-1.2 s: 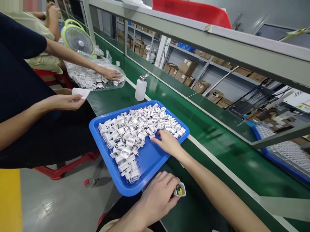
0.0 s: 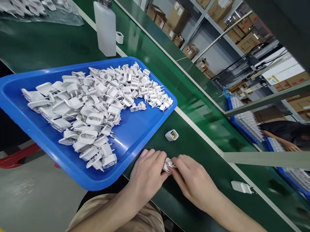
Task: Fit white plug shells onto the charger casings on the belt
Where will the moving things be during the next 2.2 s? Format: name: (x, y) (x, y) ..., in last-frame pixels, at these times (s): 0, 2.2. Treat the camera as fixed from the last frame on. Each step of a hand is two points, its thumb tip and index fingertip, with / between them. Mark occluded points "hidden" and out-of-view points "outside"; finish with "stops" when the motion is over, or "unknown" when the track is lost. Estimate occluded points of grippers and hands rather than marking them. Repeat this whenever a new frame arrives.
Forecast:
white charger casing with circuit board: (166, 167) (244, 200)
white plug shell: (170, 164) (255, 205)
left hand: (163, 165)/(164, 167) (181, 151)/(184, 138)
right hand: (172, 165)/(171, 169) (237, 157)/(237, 157)

